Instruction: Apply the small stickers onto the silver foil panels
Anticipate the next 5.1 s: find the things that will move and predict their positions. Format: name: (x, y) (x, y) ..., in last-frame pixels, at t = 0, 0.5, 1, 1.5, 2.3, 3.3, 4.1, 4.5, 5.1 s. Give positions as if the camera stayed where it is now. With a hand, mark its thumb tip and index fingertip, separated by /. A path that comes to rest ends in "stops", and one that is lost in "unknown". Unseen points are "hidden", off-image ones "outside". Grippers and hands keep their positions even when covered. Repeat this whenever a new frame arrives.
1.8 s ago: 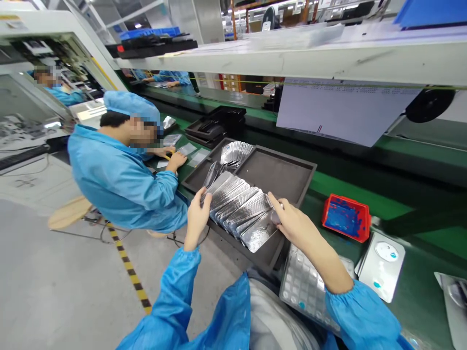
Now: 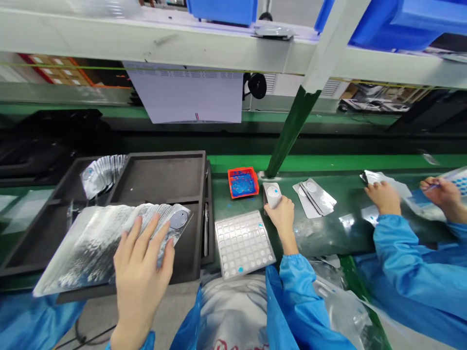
fanned row of silver foil panels: (106, 245) (115, 240) stops
silver foil panel: (172, 229) (163, 236) stops
stack of silver foil panels: (273, 196) (282, 208) (245, 225) (240, 234) (235, 243) (197, 247) (219, 245) (223, 245) (222, 241)
silver foil panel with blue dot: (274, 196) (284, 209) (247, 232) (243, 247) (239, 252) (210, 252) (229, 250) (233, 250) (232, 247)
silver foil panel: hidden hidden hidden hidden hidden (185, 241) (208, 243) (215, 243) (218, 244)
left hand: (171, 239)/(175, 216) (263, 237)/(262, 219) (248, 224)/(249, 222) (254, 238)/(247, 235) (238, 233)/(241, 235) (210, 242)/(202, 245) (226, 244)/(221, 243) (231, 244)/(227, 240) (229, 247)/(227, 241)
right hand: (267, 203)/(276, 199) (276, 220)/(284, 205) (251, 244)/(258, 216) (256, 228)/(251, 230) (257, 223)/(258, 229) (254, 261)/(250, 263) (251, 244)/(251, 242) (243, 233)/(243, 229) (238, 233)/(241, 233)

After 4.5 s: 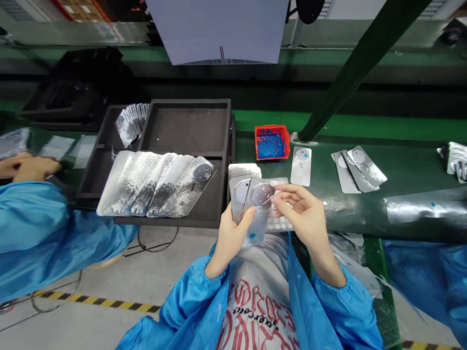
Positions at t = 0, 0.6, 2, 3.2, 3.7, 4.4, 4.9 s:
stack of silver foil panels: (247, 205) (247, 201) (228, 197) (238, 199) (198, 202) (215, 194) (227, 195)
silver foil panel with blue dot: (258, 212) (258, 209) (247, 205) (253, 210) (260, 141) (203, 129) (203, 129)
silver foil panel: (239, 202) (242, 203) (220, 199) (228, 203) (202, 209) (224, 200) (236, 203)
left hand: (256, 206)/(251, 201) (254, 209)/(252, 202) (240, 200)/(234, 195) (249, 206)/(242, 203) (202, 201)/(213, 197) (221, 196)/(216, 191) (233, 201)/(230, 195)
right hand: (271, 197)/(271, 193) (265, 196)/(268, 197) (255, 190)/(250, 189) (259, 193)/(266, 197) (264, 115)/(270, 129) (233, 176)/(226, 176) (248, 182)/(237, 183)

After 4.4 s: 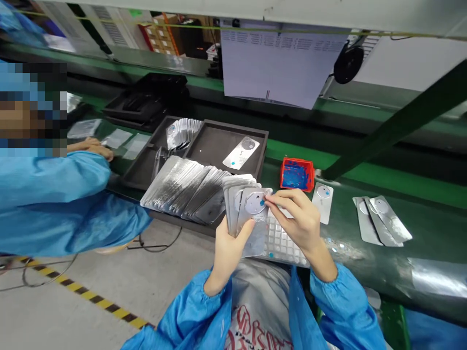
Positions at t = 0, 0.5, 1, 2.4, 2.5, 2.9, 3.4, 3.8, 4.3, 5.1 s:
stack of silver foil panels: (245, 214) (256, 217) (256, 218) (249, 215) (254, 216) (261, 220) (264, 219) (264, 220) (219, 217) (258, 218)
silver foil panel: (252, 222) (263, 227) (264, 225) (257, 222) (261, 223) (268, 227) (272, 230) (272, 230) (248, 146) (246, 155)
silver foil panel: hidden hidden hidden hidden hidden hidden hidden hidden (222, 220) (266, 225)
left hand: (252, 217)/(246, 211) (262, 225)/(258, 218) (264, 220)/(256, 214) (253, 219)/(249, 216) (256, 222)/(252, 217) (264, 227)/(259, 223) (269, 231)/(266, 226) (267, 230)/(262, 225) (227, 215)/(221, 208) (261, 227)/(258, 220)
right hand: (269, 202)/(263, 201) (280, 211)/(273, 210) (292, 203)/(291, 208) (283, 245)/(280, 250) (287, 240)/(286, 241) (288, 221)/(288, 222) (282, 218)/(285, 219) (280, 216)/(285, 214) (261, 136)/(267, 140) (285, 207)/(279, 211)

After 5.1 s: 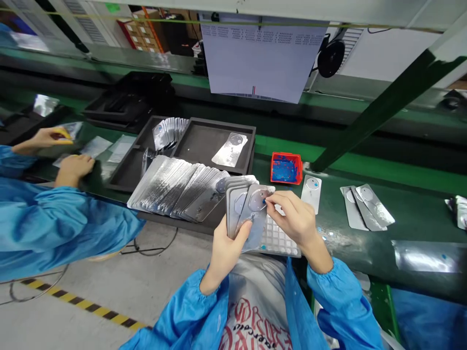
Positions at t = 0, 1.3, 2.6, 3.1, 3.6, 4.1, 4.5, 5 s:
stack of silver foil panels: (246, 211) (219, 204) (241, 210) (244, 208) (245, 210) (247, 210) (237, 210) (214, 212)
silver foil panel: (254, 217) (228, 206) (248, 214) (252, 215) (254, 215) (255, 216) (249, 215) (240, 138)
left hand: (249, 220)/(247, 213) (226, 207)/(218, 206) (246, 214)/(240, 210) (249, 219)/(245, 213) (250, 221)/(248, 215) (251, 221)/(251, 217) (245, 214)/(240, 208) (216, 208)/(220, 203)
right hand: (270, 198)/(264, 202) (255, 226)/(252, 230) (267, 207)/(269, 204) (263, 201)/(264, 202) (265, 201)/(266, 201) (265, 200)/(272, 200) (257, 192)/(262, 205) (244, 117)/(253, 134)

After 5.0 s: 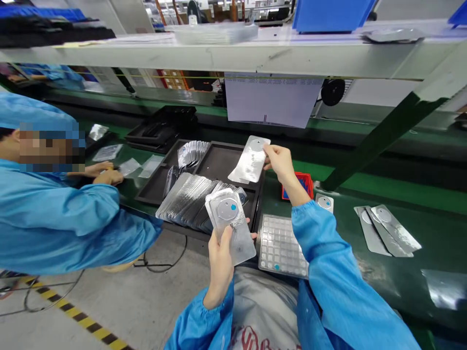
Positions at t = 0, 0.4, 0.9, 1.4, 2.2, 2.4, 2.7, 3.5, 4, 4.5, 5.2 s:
stack of silver foil panels: (231, 226) (240, 221) (254, 225) (253, 227) (255, 236) (257, 235) (262, 235) (270, 230) stops
silver foil panel: (252, 159) (238, 167) stops
silver foil panel: (233, 229) (246, 225) (260, 228) (259, 231) (263, 242) (266, 240) (272, 238) (279, 234) (278, 233) (281, 234) (283, 233)
left hand: (233, 221)/(235, 217) (246, 221)/(241, 220) (258, 228)/(256, 226) (257, 227)/(251, 226) (258, 243)/(250, 241) (261, 242)/(254, 243) (268, 239)/(259, 239) (276, 235)/(269, 234) (275, 234)/(270, 234) (275, 237)/(272, 234) (279, 239)/(273, 239)
right hand: (258, 143)/(266, 156) (259, 206)/(254, 206) (272, 212)/(266, 216) (281, 207)/(283, 211) (305, 279)/(301, 277) (302, 275)/(300, 275) (306, 266)/(305, 270) (298, 229)/(296, 228) (292, 225)/(292, 225) (287, 222)/(288, 226) (287, 221)/(290, 227)

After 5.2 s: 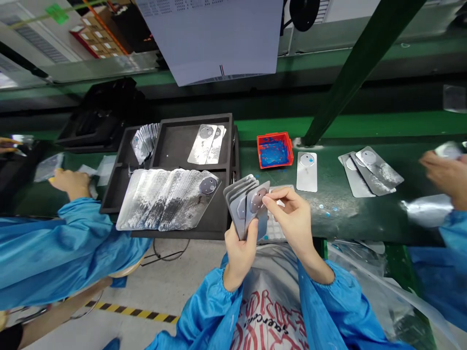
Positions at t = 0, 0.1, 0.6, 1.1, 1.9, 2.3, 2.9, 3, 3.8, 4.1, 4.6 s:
stack of silver foil panels: (247, 207) (244, 207) (205, 220) (215, 217) (230, 213) (232, 214) (233, 214) (234, 215) (235, 218) stops
silver foil panel: (257, 211) (255, 212) (224, 142) (202, 144) stops
left hand: (256, 215)/(254, 214) (256, 215)/(252, 215) (206, 219)/(213, 212) unknown
right hand: (261, 196)/(266, 200) (260, 196)/(266, 195) (227, 118)/(239, 128) (230, 185)/(227, 183) (243, 198)/(235, 200) (246, 195)/(240, 200) (248, 194)/(243, 200) (248, 195)/(243, 201) (250, 202)/(235, 207) (249, 202)/(237, 206) (240, 205)/(240, 203)

